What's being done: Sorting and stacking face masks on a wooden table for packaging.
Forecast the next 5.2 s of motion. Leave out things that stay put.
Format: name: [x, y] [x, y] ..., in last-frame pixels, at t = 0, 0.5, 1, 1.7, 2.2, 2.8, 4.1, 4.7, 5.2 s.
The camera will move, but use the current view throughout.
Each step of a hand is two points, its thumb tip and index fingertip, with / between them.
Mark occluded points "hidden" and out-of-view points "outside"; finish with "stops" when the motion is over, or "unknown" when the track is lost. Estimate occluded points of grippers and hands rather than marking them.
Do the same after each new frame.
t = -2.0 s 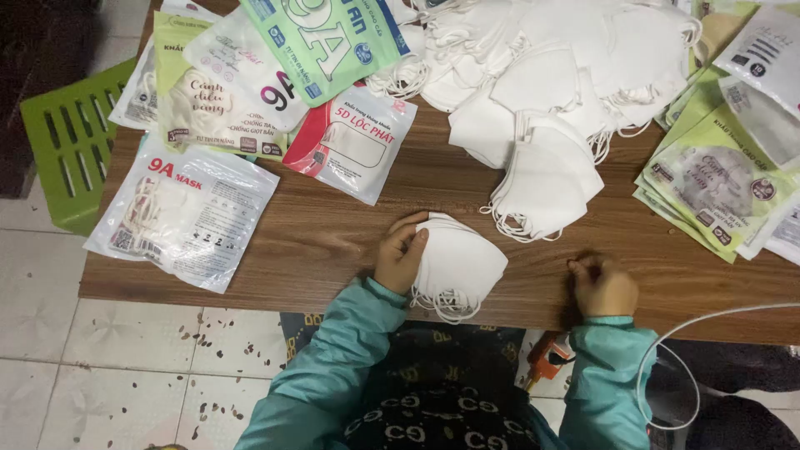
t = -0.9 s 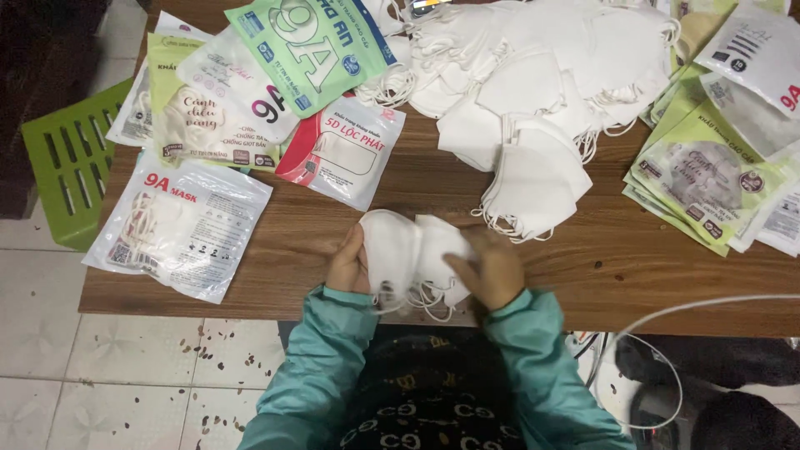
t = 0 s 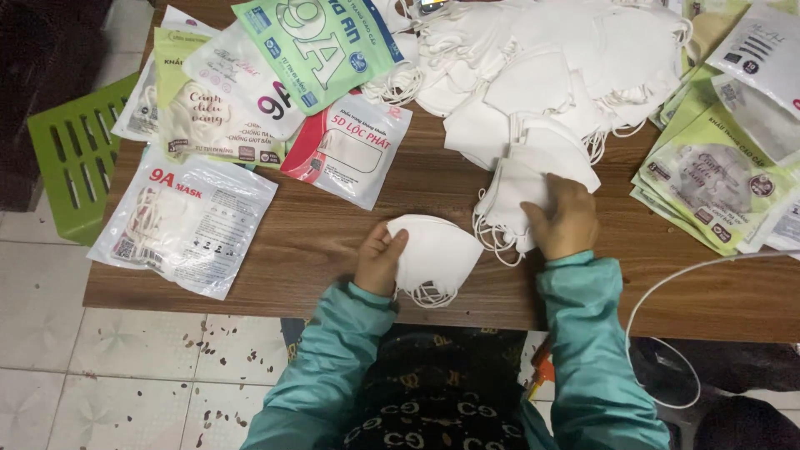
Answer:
small bunch of white face masks: [518, 204] [503, 215] hidden hidden hidden hidden hidden hidden hidden
white folded face mask: hidden [527, 196] [443, 271] hidden hidden hidden hidden hidden hidden
white folded face mask: hidden hidden hidden hidden [511, 200] [522, 205] [441, 267] hidden hidden
white folded face mask: hidden hidden hidden hidden hidden hidden [511, 202] [511, 205] [491, 240]
left hand: [405, 231]/[405, 222] [409, 233]/[410, 223] [408, 231]/[415, 224] stops
right hand: [525, 206]/[550, 176] [530, 204]/[538, 201] [448, 252]/[454, 239] [498, 211]/[509, 201] [516, 213]/[545, 177] [550, 204]/[557, 202] [520, 213]/[546, 181] [537, 202]/[541, 196] [525, 213]/[524, 209]

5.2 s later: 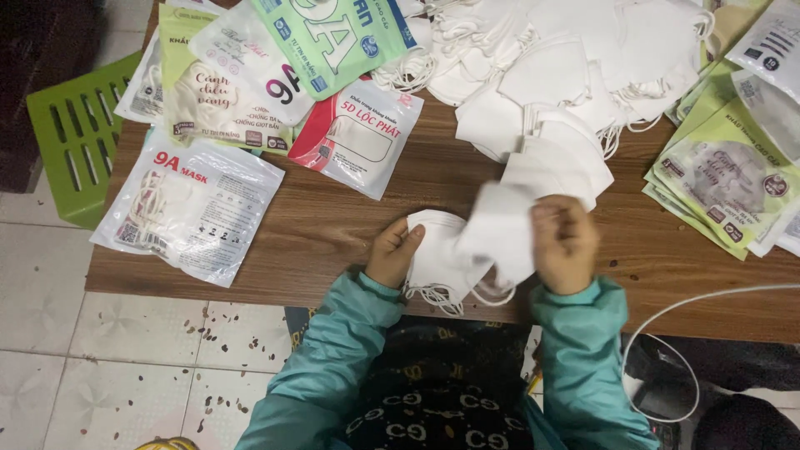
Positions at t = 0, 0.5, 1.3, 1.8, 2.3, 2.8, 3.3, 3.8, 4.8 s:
white folded face mask: [502, 233] [443, 259] hidden hidden hidden hidden hidden hidden hidden
white folded face mask: hidden [529, 195] [522, 196] [489, 230] [446, 252] [440, 253] [440, 256] [447, 259] hidden
left hand: [418, 227]/[425, 221] [418, 224]/[426, 216] [425, 229]/[429, 218] [420, 224]/[425, 214] [413, 216]/[424, 210] [421, 223]/[427, 211] [420, 227]/[426, 214] [410, 221]/[419, 211] [432, 238]/[437, 226]
right hand: [538, 206]/[538, 202] [460, 231]/[461, 226] [528, 205]/[555, 173] [504, 216]/[512, 200] [459, 234]/[465, 216] [453, 233]/[456, 216] [446, 238]/[454, 233] [450, 246]/[457, 219] [551, 201]/[586, 174]

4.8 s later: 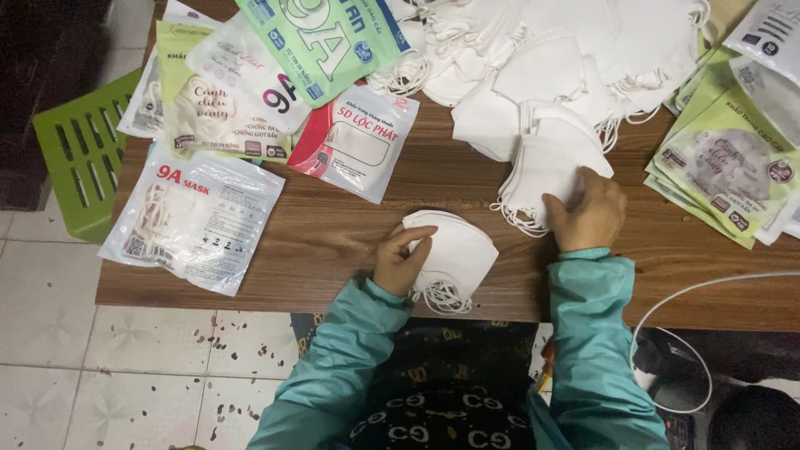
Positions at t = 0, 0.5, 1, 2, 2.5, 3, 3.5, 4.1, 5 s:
white folded face mask: [545, 179] [547, 185] [453, 259] hidden hidden hidden hidden hidden hidden
right hand: [549, 198]/[584, 169] [569, 190]/[579, 186] [478, 238]/[482, 228] [594, 254]/[594, 245] [587, 270]/[602, 248] [604, 264]/[611, 258] [605, 270]/[605, 255] [484, 297]/[499, 276] [548, 180]/[578, 146]

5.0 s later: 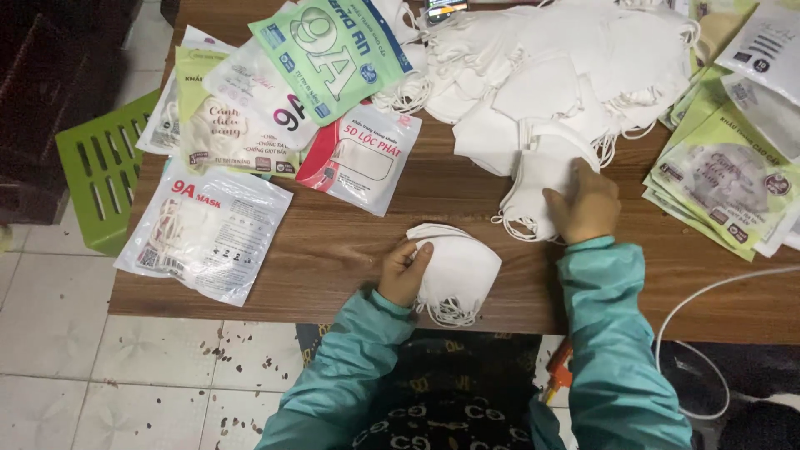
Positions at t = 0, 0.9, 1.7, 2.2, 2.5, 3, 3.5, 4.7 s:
stack of white face masks: [456, 269] [458, 245] [446, 254] [448, 256] [440, 258] [450, 266] [448, 275] [417, 274]
white folded face mask: [545, 189] [534, 193] [532, 197] [539, 189] [508, 251] [458, 283] [450, 283] [417, 276]
small bunch of white face masks: hidden hidden [437, 218] [437, 218] [437, 218] [437, 218] [437, 218] [531, 196]
left hand: [432, 244]/[437, 241] [432, 226]/[435, 215] [397, 237]/[408, 234] [399, 242]/[411, 238] [402, 243]/[412, 239] [412, 250]/[428, 243] [420, 258]/[428, 247] [382, 243]/[390, 237]
right hand: [547, 195]/[575, 162] [562, 181]/[564, 172] [541, 196]/[560, 170] [562, 188]/[569, 184] [515, 225]/[525, 213] [460, 258]/[464, 248] [450, 260]/[452, 250] [531, 204]/[549, 168]

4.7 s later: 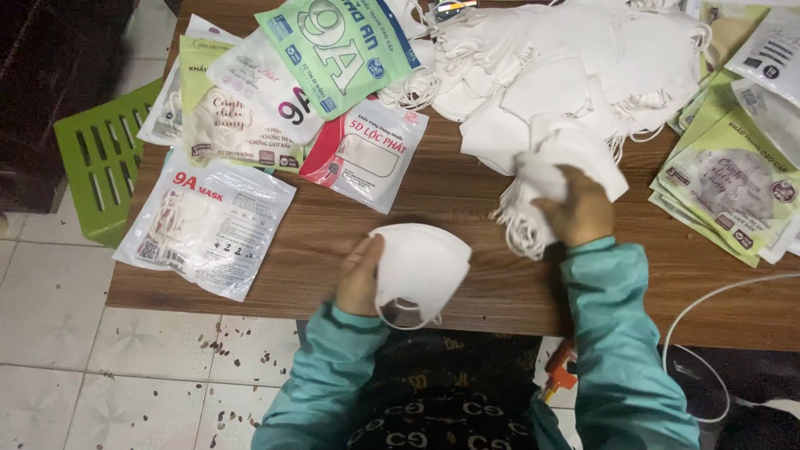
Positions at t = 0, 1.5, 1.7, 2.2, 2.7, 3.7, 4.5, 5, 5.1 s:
stack of white face masks: [419, 269] [452, 261] [442, 260] [443, 259] [449, 260] [451, 262] [454, 265] stops
white folded face mask: hidden [523, 234] [480, 273] [458, 268] [451, 264] hidden hidden hidden hidden
left hand: [385, 237]/[393, 231] [417, 237]/[427, 233] [416, 234]/[427, 232] [418, 233]/[430, 227] [421, 238]/[427, 228] [421, 238]/[425, 229] [425, 237]/[430, 230] stops
right hand: [535, 201]/[554, 166] [523, 225]/[544, 195] [481, 257]/[482, 221] [455, 251]/[457, 229] [472, 248]/[479, 233] [560, 290]/[563, 284] stops

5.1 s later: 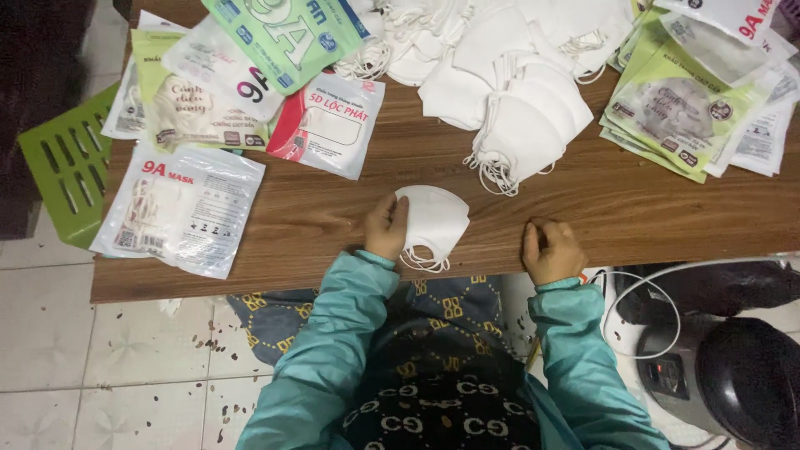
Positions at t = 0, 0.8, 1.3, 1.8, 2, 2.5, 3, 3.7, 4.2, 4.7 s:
stack of white face masks: [432, 221] [432, 224] [433, 223] [415, 203] [420, 206] [419, 207] [427, 206] [425, 204] [431, 205] [431, 205]
white folded face mask: hidden [515, 135] [514, 138] [460, 195] [441, 208] [439, 206] [432, 206] [426, 207] hidden hidden
left hand: [403, 200]/[406, 194] [400, 202]/[404, 195] [402, 205]/[407, 196] [399, 182]/[407, 175] [399, 182]/[408, 176] [394, 184]/[406, 181] [398, 185]/[408, 180] [391, 182]/[404, 178] [405, 186]/[411, 179] [405, 186]/[411, 178]
right hand: [529, 224]/[534, 221] [517, 155]/[550, 119] [529, 150]/[539, 138] [471, 183]/[478, 161] [459, 189]/[458, 182] [455, 185]/[455, 180] [448, 185]/[449, 180] [440, 192]/[444, 189] [486, 153]/[493, 141] [513, 143]/[542, 107]

